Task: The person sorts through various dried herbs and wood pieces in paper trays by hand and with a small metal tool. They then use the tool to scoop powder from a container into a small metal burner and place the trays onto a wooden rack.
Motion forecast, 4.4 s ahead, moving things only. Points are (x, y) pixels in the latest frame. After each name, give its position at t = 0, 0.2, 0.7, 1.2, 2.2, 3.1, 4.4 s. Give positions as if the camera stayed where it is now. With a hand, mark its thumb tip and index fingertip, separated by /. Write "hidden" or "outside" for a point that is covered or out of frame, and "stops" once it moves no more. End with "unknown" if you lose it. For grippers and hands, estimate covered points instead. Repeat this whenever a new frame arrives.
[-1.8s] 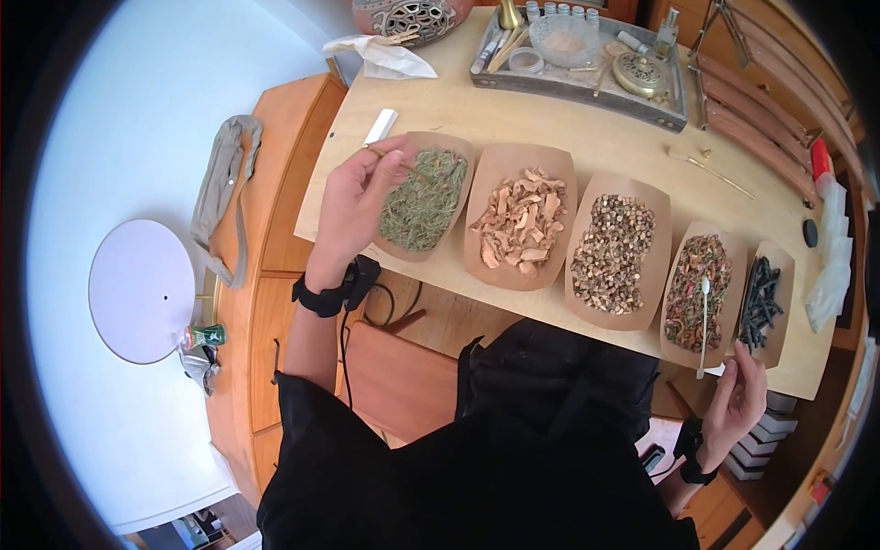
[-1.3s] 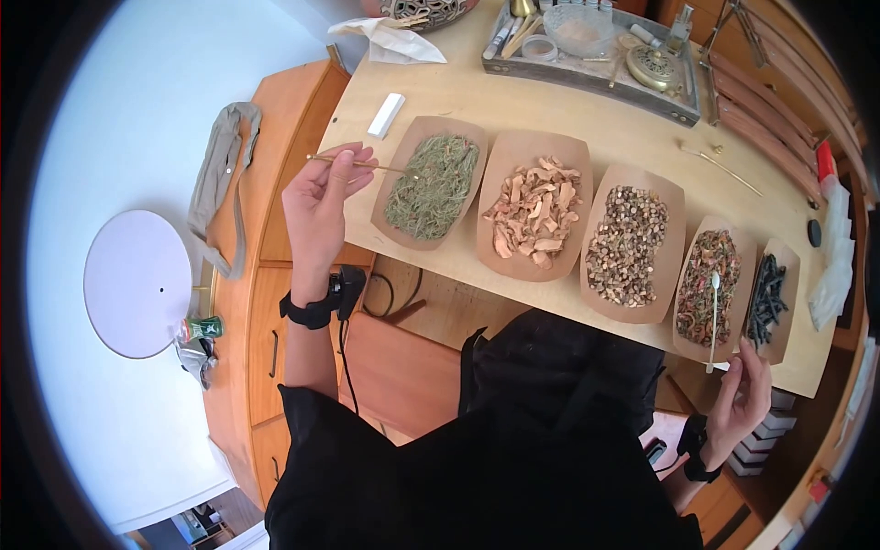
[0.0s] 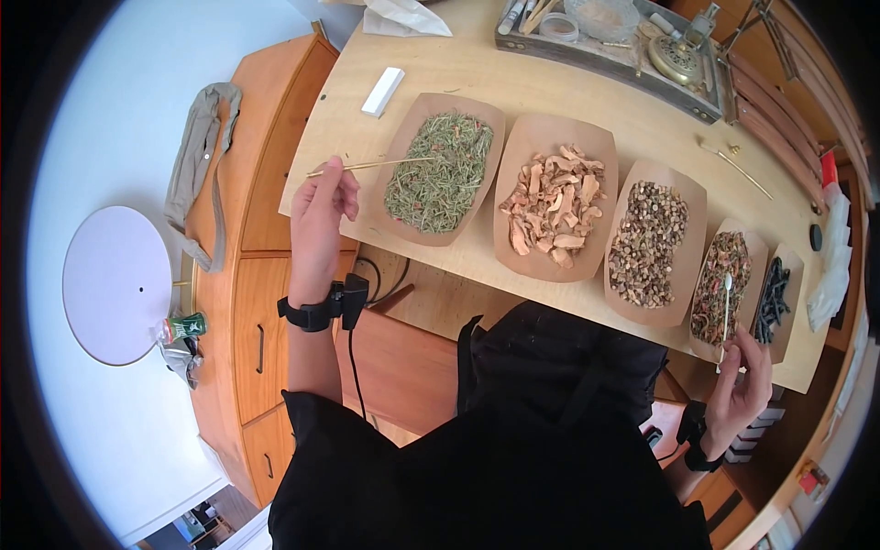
long brass spoon: (374, 164) (360, 160) (355, 161) (364, 166) (422, 200) (513, 252) (520, 228)
left hand: (332, 159)/(350, 188) (317, 158)/(340, 187) (309, 162)/(329, 187) (320, 169)/(340, 188) (364, 200)/(383, 225) (505, 249)/(506, 273) (476, 242)/(501, 254)

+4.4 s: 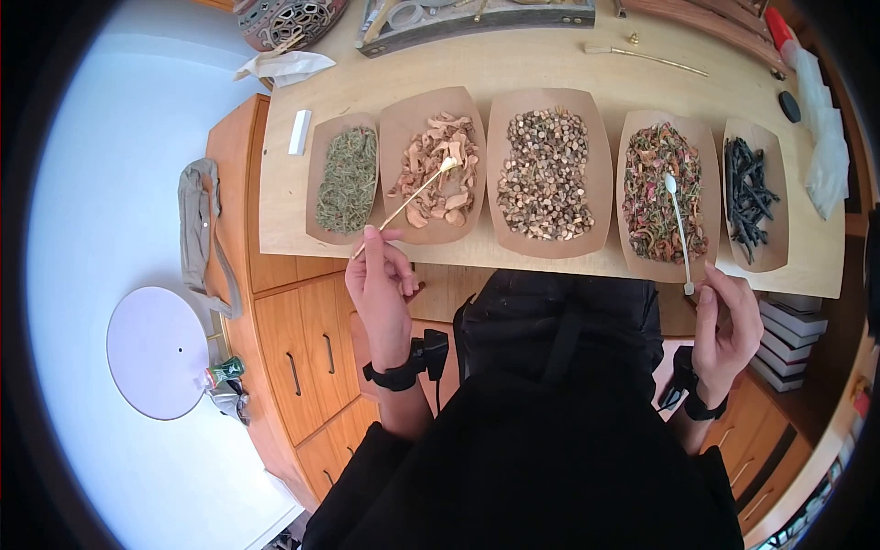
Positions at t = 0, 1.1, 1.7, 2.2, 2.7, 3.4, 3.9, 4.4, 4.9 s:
long brass spoon: (404, 205) (399, 211) (400, 212) (402, 213) (405, 214) (397, 206) (400, 214) (449, 245) (471, 269)
tan dried root slice: hidden (457, 166) (457, 166) (457, 166) (458, 166) (450, 155) (458, 162) (535, 205) (565, 237)
left hand: (365, 230)/(397, 232) (360, 230)/(389, 241) (359, 232)/(387, 242) (363, 229)/(392, 243) (367, 229)/(397, 241) (358, 230)/(390, 234) (356, 237)/(390, 242) (375, 258)/(414, 271) (396, 278)/(437, 293)
right hand: (709, 286)/(709, 261) (699, 286)/(700, 263) (699, 288)/(698, 264) (697, 288)/(696, 263) (691, 287)/(691, 264) (687, 288)/(685, 263) (676, 285)/(673, 262) (586, 285)/(595, 248) (575, 274)/(571, 275)

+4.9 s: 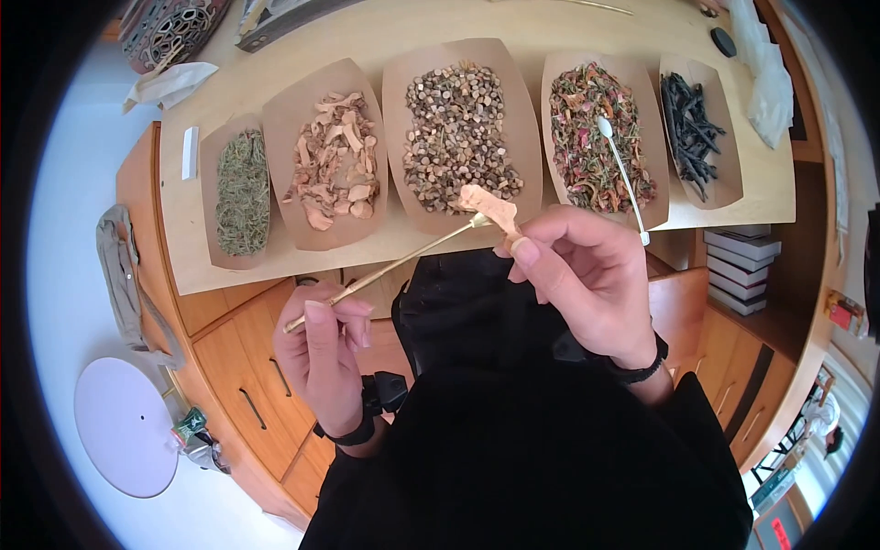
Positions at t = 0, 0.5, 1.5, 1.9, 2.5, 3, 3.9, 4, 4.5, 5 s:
long brass spoon: (388, 269) (392, 276) (317, 211) (316, 212) (311, 226) (297, 240) (465, 232) (529, 220) (518, 230) (558, 182)
tan dried root slice: (494, 209) (494, 212) (485, 208) (465, 208) (322, 168) (354, 176) stops
left hand: (302, 302)/(354, 307) (305, 312)/(343, 285) (275, 248)/(309, 276) (279, 248)/(309, 275) (278, 263)/(306, 275) (271, 272)/(300, 282) (395, 276)/(386, 282) (422, 272)/(422, 280) (429, 218)/(439, 251) (442, 229)/(444, 255)
right hand: (515, 251)/(510, 252) (510, 256)/(503, 257) (509, 260)/(485, 253) (486, 255)/(464, 255) (331, 204)/(355, 209) (346, 232)/(368, 225) (480, 263)/(468, 236) (578, 248)/(558, 222) (548, 240)/(531, 225) (588, 204)/(574, 185)

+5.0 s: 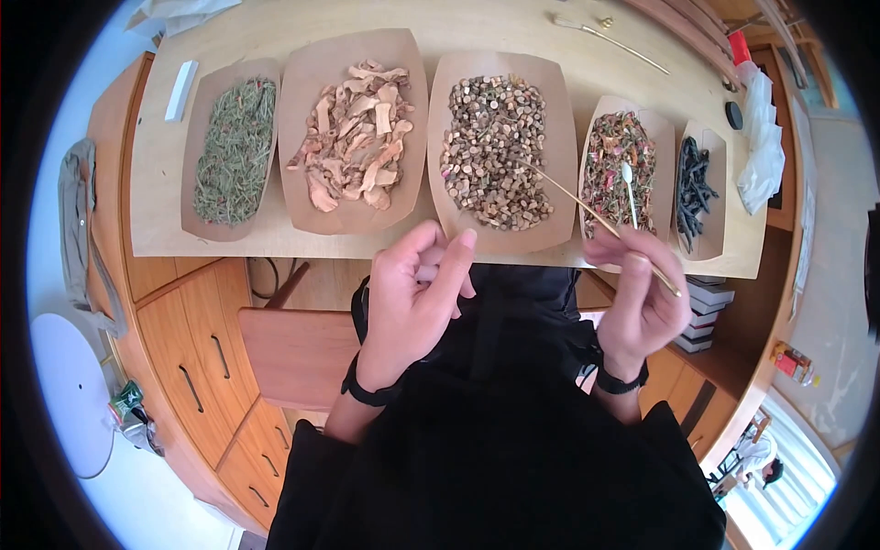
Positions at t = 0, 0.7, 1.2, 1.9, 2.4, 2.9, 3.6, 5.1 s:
long brass spoon: (600, 220) (563, 240) (596, 236) (564, 229) (578, 230) (567, 230) (548, 257) (572, 203)
left hand: (467, 238)/(459, 265) (473, 246)/(453, 275) (473, 249)/(453, 277) (470, 252)/(453, 277) (469, 251)/(449, 279) (469, 251)/(448, 278) (464, 251)/(460, 264) (469, 248)/(447, 278)
right hand: (622, 246)/(614, 226) (602, 255)/(583, 235) (630, 264)/(618, 240) (596, 249)/(584, 226) (623, 256)/(603, 233) (576, 254)/(571, 235) (561, 297)/(555, 272) (590, 244)/(581, 216)

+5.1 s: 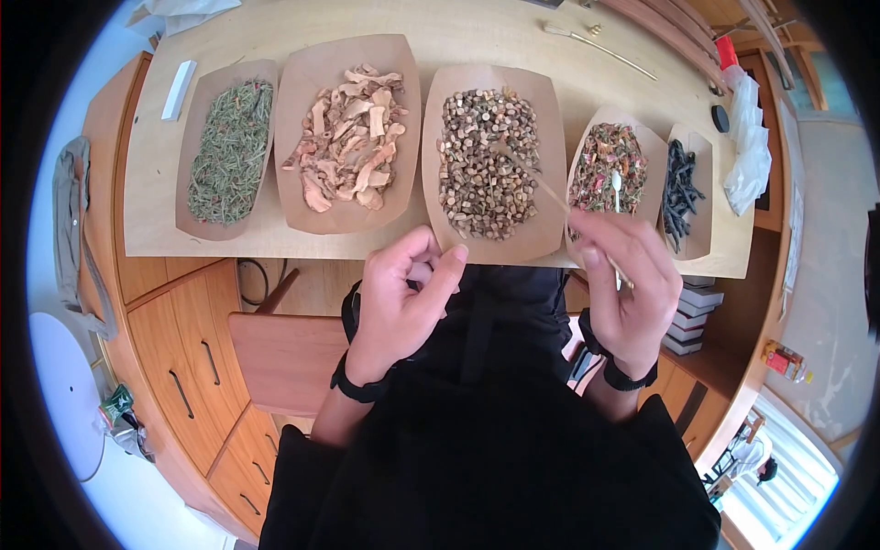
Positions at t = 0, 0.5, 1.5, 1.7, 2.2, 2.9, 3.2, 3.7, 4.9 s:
long brass spoon: (561, 203) (528, 184) (541, 274) (539, 247) (562, 208) (493, 188) stops
small silver spoon: (617, 213) (617, 213) (617, 213) (617, 213) (617, 213) (617, 213) (617, 213) (645, 233) (673, 182)
right hand: (579, 243)/(570, 214) (539, 218)/(534, 181) (553, 310)/(550, 285) (551, 282)/(547, 254) (567, 244)/(565, 211) (504, 283)/(526, 229) (606, 309)/(631, 267) (639, 290)/(651, 271) (707, 177)/(683, 176)

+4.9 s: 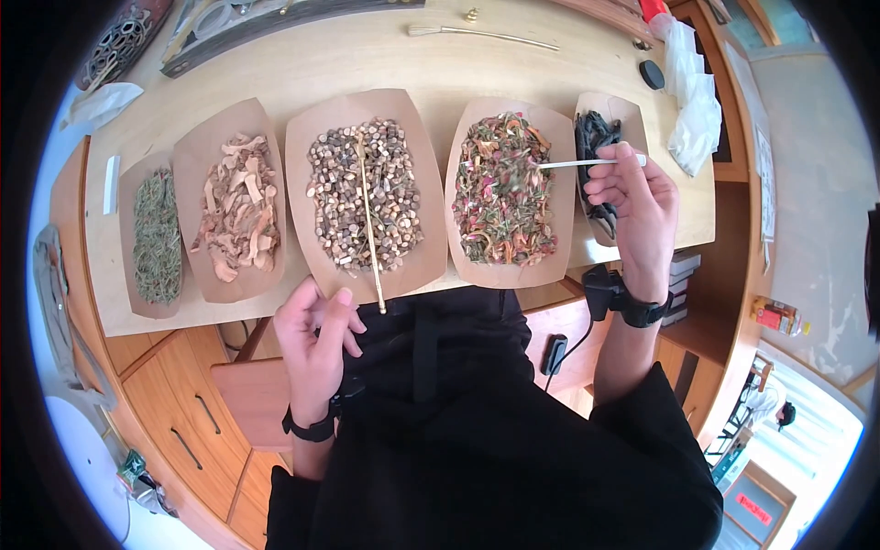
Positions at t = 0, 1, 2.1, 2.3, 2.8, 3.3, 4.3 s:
small silver spoon: (584, 162) (597, 197) (553, 270) (567, 244) (595, 218) (573, 209) (560, 204)
right hand: (627, 146)/(599, 152) (666, 187)/(632, 185) (582, 282)/(576, 271) (597, 258)/(584, 249) (641, 218)/(614, 214) (613, 210)/(588, 199) (590, 209)/(571, 194)

